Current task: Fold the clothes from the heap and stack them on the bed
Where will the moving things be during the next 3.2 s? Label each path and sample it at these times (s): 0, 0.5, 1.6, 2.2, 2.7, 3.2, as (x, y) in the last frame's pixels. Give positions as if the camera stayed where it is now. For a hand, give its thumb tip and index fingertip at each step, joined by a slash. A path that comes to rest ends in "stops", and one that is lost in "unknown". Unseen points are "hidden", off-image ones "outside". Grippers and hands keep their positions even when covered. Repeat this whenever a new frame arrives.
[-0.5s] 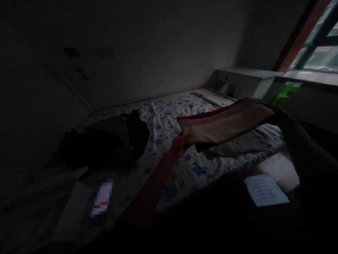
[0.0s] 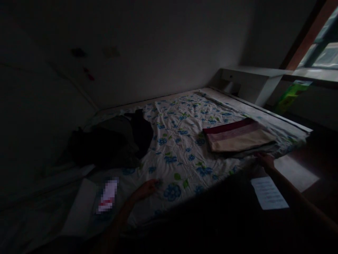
dark grey and black sweater: (96, 146) (96, 146) hidden hidden (176, 177) (178, 176)
left hand: (159, 188)/(159, 183) (148, 191)/(152, 188) unknown

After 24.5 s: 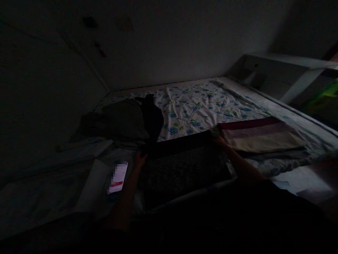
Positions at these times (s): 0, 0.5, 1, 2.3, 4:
left hand: (148, 154)/(145, 151) (150, 175)/(146, 168) (154, 160)/(156, 151) (154, 154)/(156, 150) (150, 174)/(150, 165)

